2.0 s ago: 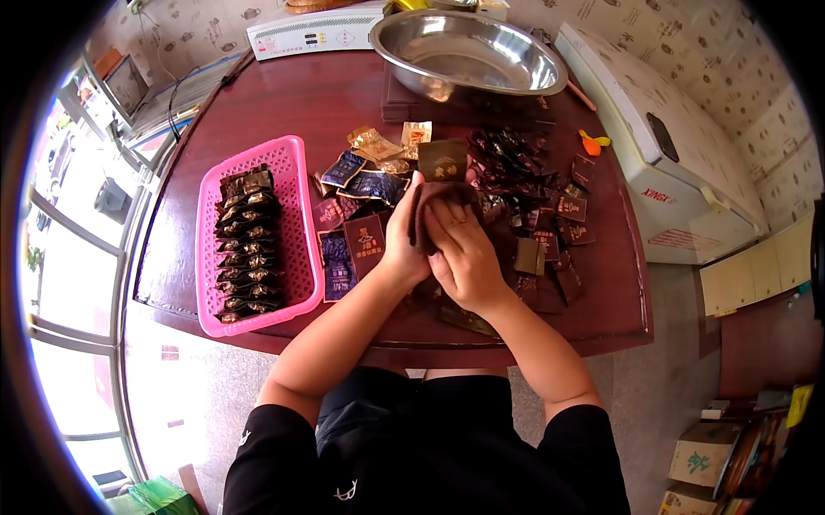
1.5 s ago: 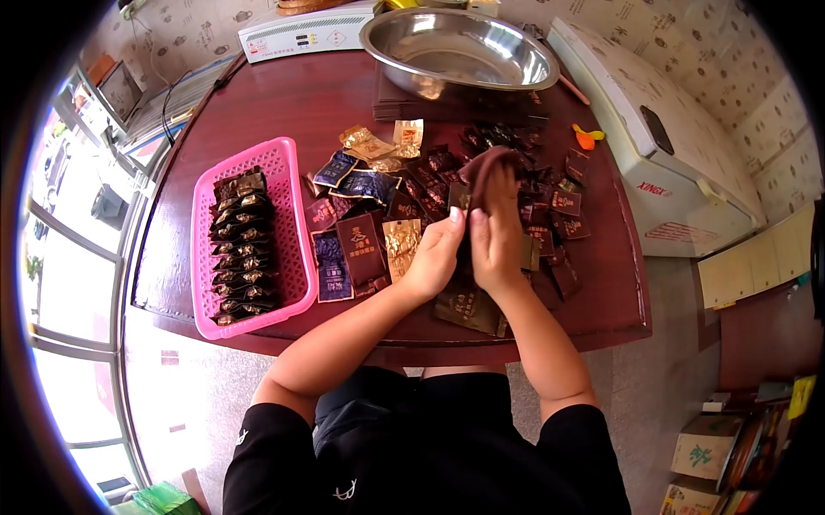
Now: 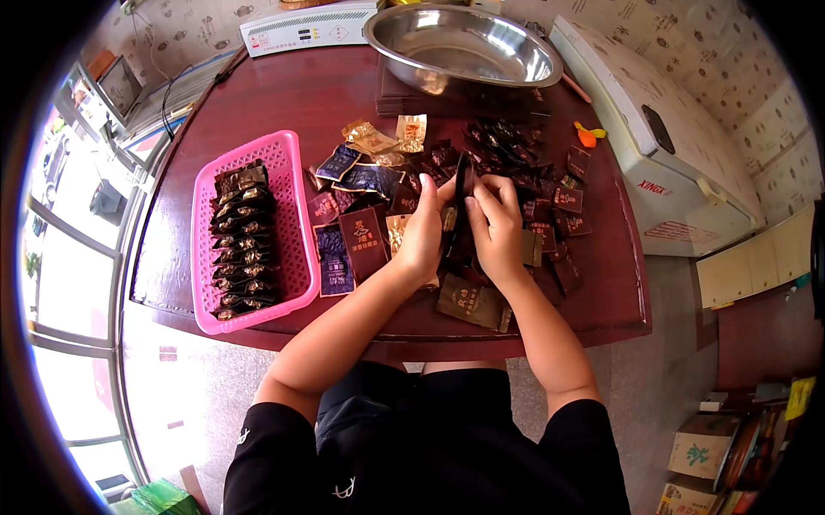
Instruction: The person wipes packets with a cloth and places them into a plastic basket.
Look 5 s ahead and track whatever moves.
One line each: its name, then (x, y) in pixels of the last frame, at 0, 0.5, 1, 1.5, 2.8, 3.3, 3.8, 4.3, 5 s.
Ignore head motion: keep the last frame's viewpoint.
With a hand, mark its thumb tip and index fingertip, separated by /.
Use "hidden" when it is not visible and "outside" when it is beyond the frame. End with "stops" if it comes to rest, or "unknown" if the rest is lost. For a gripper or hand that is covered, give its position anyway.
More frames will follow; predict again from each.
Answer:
dark brown cloth: (469, 212) (441, 232) (444, 241) (458, 253) (441, 252) (446, 246) (453, 254) (494, 236) (471, 244)
olive-gold foil packet: (455, 206) (436, 196) (424, 192) (432, 194) (418, 206) (443, 177) (431, 175) (469, 208) (432, 168)
left hand: (422, 173)/(472, 174) (430, 164)/(449, 181) (402, 155)/(426, 171) (415, 156)/(415, 171) (406, 163)/(425, 180) (425, 167)/(461, 168) (424, 159)/(448, 162) (473, 193)/(481, 195) (438, 173)/(440, 162)
right hand: (469, 200)/(469, 176) (455, 245)/(442, 239) (458, 245)/(446, 237) (465, 224)/(453, 217) (431, 257)/(433, 245) (443, 242)/(443, 228) (456, 227)/(458, 217) (498, 190)/(502, 179) (450, 220)/(473, 210)

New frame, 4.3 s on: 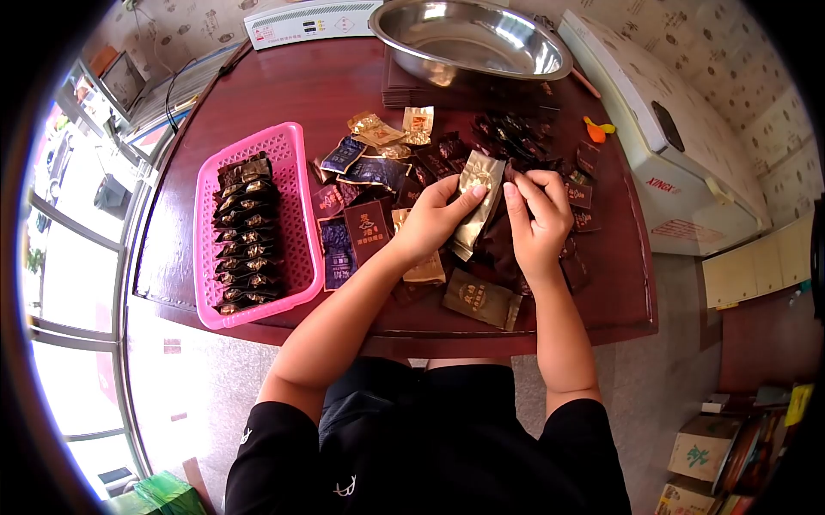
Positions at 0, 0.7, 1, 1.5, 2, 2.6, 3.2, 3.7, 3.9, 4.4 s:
dark brown cloth: (503, 232) (479, 239) (498, 219) (477, 210) (462, 232) (295, 174) (289, 177) (315, 170) (418, 158) (519, 211)
olive-gold foil packet: (477, 202) (439, 161) (454, 172) (471, 184) (345, 174) (201, 149) (236, 169) (242, 175) (242, 165) (242, 165)
left hand: (482, 187)/(490, 190) (446, 166)/(448, 155) (449, 169)/(455, 160) (472, 186)/(488, 194) (328, 219)/(331, 188) (194, 161)/(190, 147) (223, 169)/(229, 158) (232, 177)/(238, 164) (237, 166)/(241, 147) (473, 247)/(446, 233)
right hand: (508, 185)/(512, 173) (458, 214)/(481, 204) (511, 186)/(523, 181) (482, 191)/(486, 152) (455, 200)/(464, 211) (259, 159)/(271, 144) (257, 175)/(251, 171) (283, 117)/(298, 114) (416, 61)/(422, 65) (523, 164)/(532, 148)

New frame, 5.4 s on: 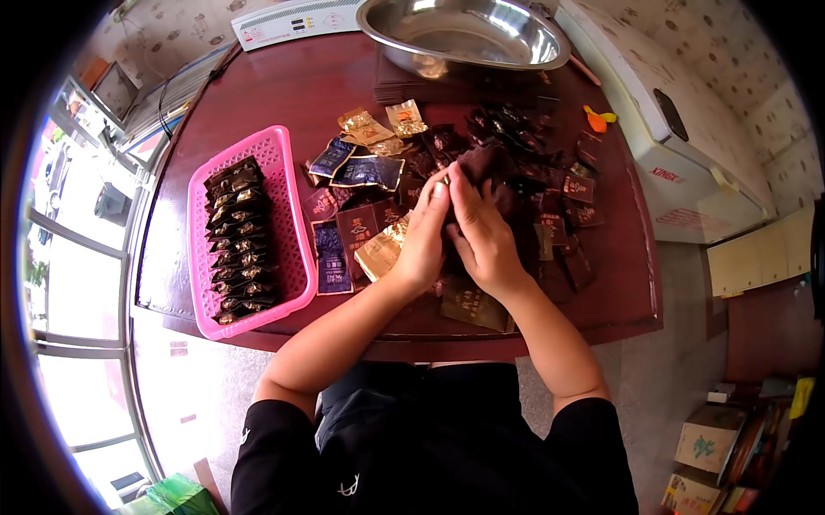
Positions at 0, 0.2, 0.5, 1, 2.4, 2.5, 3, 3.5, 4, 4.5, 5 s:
dark brown cloth: (486, 174) (501, 169) (532, 198) (450, 213) (495, 240) (498, 241) (477, 206) (514, 207) (469, 244) (489, 237) (481, 238)
olive-gold foil packet: (446, 184) (455, 200) (468, 179) (463, 164) (467, 202) (473, 200) (476, 173) (476, 176) (457, 177) (472, 196) (464, 191)
left hand: (439, 185)/(462, 164) (459, 199)/(472, 181) (439, 181)/(460, 166) (409, 171)/(443, 162) (459, 207)/(462, 190) (462, 205)/(463, 190) (423, 180)/(457, 172) (446, 178)/(460, 167) (439, 174)/(454, 169) (461, 188)/(469, 189) (455, 184)/(462, 183)
right hand: (450, 227)/(454, 175) (469, 210)/(477, 159) (582, 177)/(569, 159) (456, 239)/(430, 218) (505, 196)/(503, 184) (513, 193)/(511, 181) (435, 237)/(423, 201) (537, 183)/(539, 163) (460, 232)/(473, 223) (486, 210)/(502, 195) (474, 219)/(490, 207)

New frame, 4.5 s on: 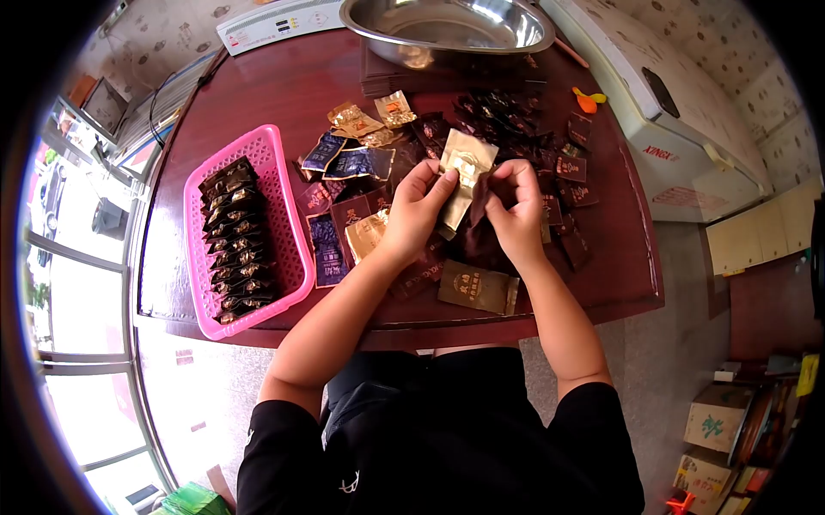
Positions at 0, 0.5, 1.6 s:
dark brown cloth: (482, 219) (474, 220) (499, 170)
left hand: (451, 172)/(460, 172) (445, 168)/(452, 167) (473, 191)/(495, 214)
right hand: (477, 192)/(492, 176) (466, 202)/(481, 189) (479, 177)/(500, 137)

